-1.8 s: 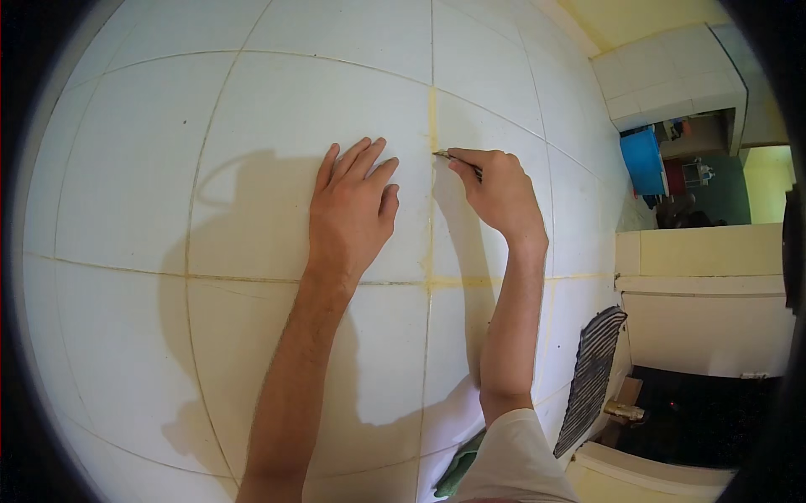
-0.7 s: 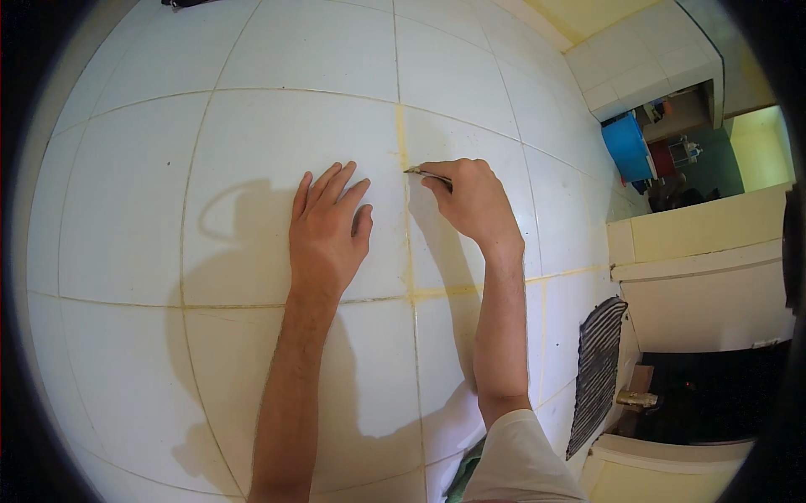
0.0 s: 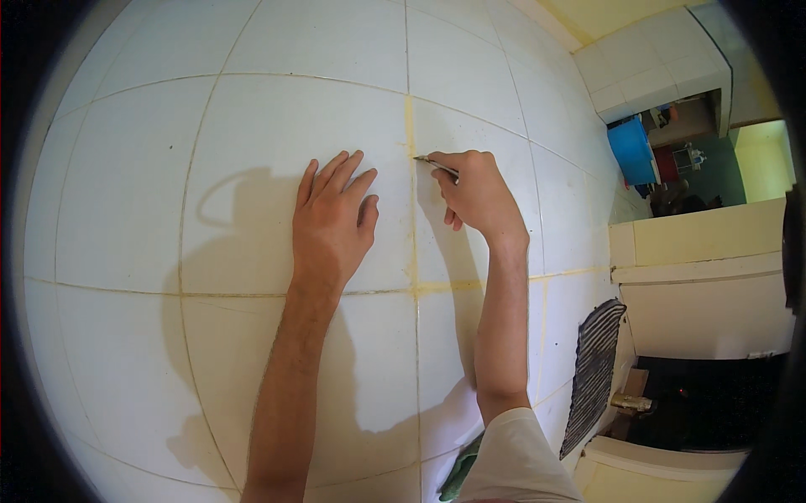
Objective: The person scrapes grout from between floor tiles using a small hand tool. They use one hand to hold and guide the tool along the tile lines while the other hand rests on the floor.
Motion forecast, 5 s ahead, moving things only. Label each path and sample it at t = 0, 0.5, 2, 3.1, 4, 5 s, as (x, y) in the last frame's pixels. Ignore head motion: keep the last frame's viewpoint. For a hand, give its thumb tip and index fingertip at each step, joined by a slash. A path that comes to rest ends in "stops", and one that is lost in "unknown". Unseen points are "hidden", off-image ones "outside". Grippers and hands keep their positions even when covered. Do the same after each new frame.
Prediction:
small metal scraper tool: (436, 163) (429, 159) (425, 168) (426, 162) (426, 163) (425, 151)
right hand: (442, 177)/(430, 169) (452, 183)/(434, 166) (450, 198)/(429, 170) (449, 182)/(431, 163) (445, 183)/(428, 164) (446, 175)/(431, 155)

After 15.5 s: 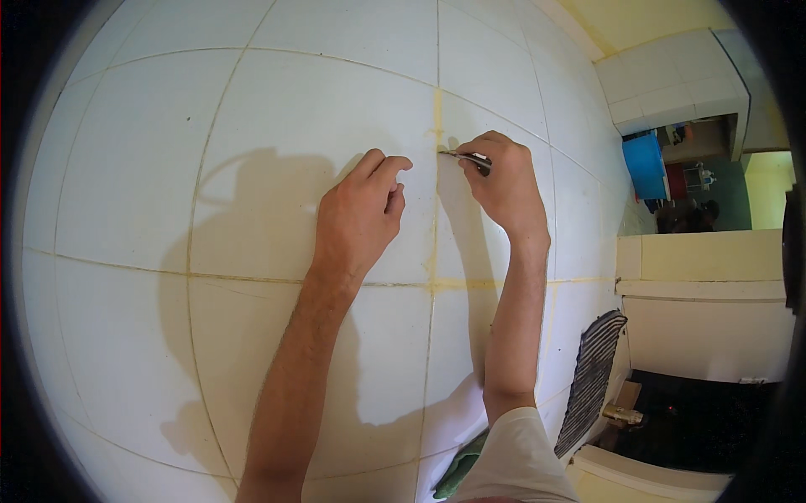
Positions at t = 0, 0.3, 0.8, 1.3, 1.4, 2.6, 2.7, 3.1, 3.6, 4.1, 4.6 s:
left hand: (396, 189)/(406, 169) (388, 188)/(405, 166) (394, 188)/(406, 155) (391, 190)/(404, 162) (389, 188)/(405, 158) (385, 186)/(408, 157) (382, 188)/(408, 157) (370, 192)/(410, 161) (368, 194)/(411, 163) stops

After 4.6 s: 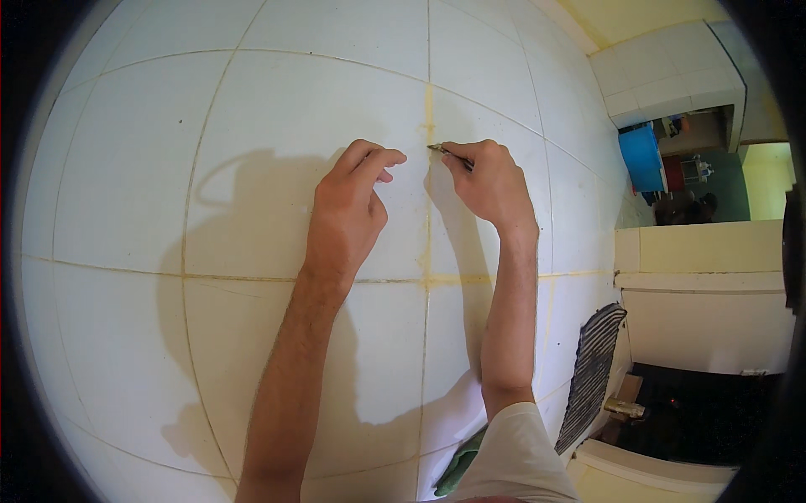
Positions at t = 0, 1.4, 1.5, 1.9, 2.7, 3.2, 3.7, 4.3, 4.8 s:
small metal scraper tool: (450, 153) (444, 141) (446, 149) (441, 141) (450, 156) (450, 156) (451, 148) (451, 149) (453, 174)
right hand: (454, 161)/(446, 156) (449, 155)/(441, 146) (450, 155)/(442, 146) (448, 158)/(439, 146) (460, 166)/(443, 151) (457, 164)/(442, 150) (459, 163)/(444, 149) (459, 164)/(444, 151) (460, 179)/(445, 172)

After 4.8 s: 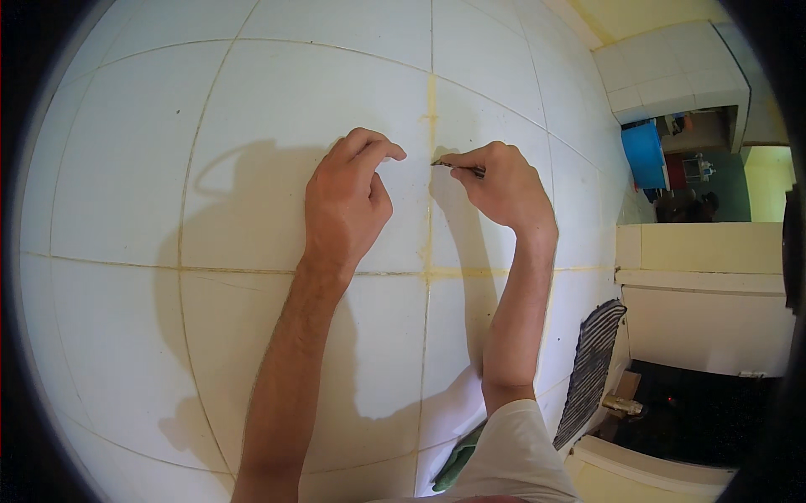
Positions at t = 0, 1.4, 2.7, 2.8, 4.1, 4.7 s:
small metal scraper tool: (456, 166) (466, 174) (455, 172) (455, 172) (454, 164) (450, 145)
right hand: (463, 172)/(448, 164) (480, 183)/(459, 168) (477, 171)/(455, 162) (477, 172)/(454, 164) (477, 167)/(450, 155) (469, 156)/(454, 147)

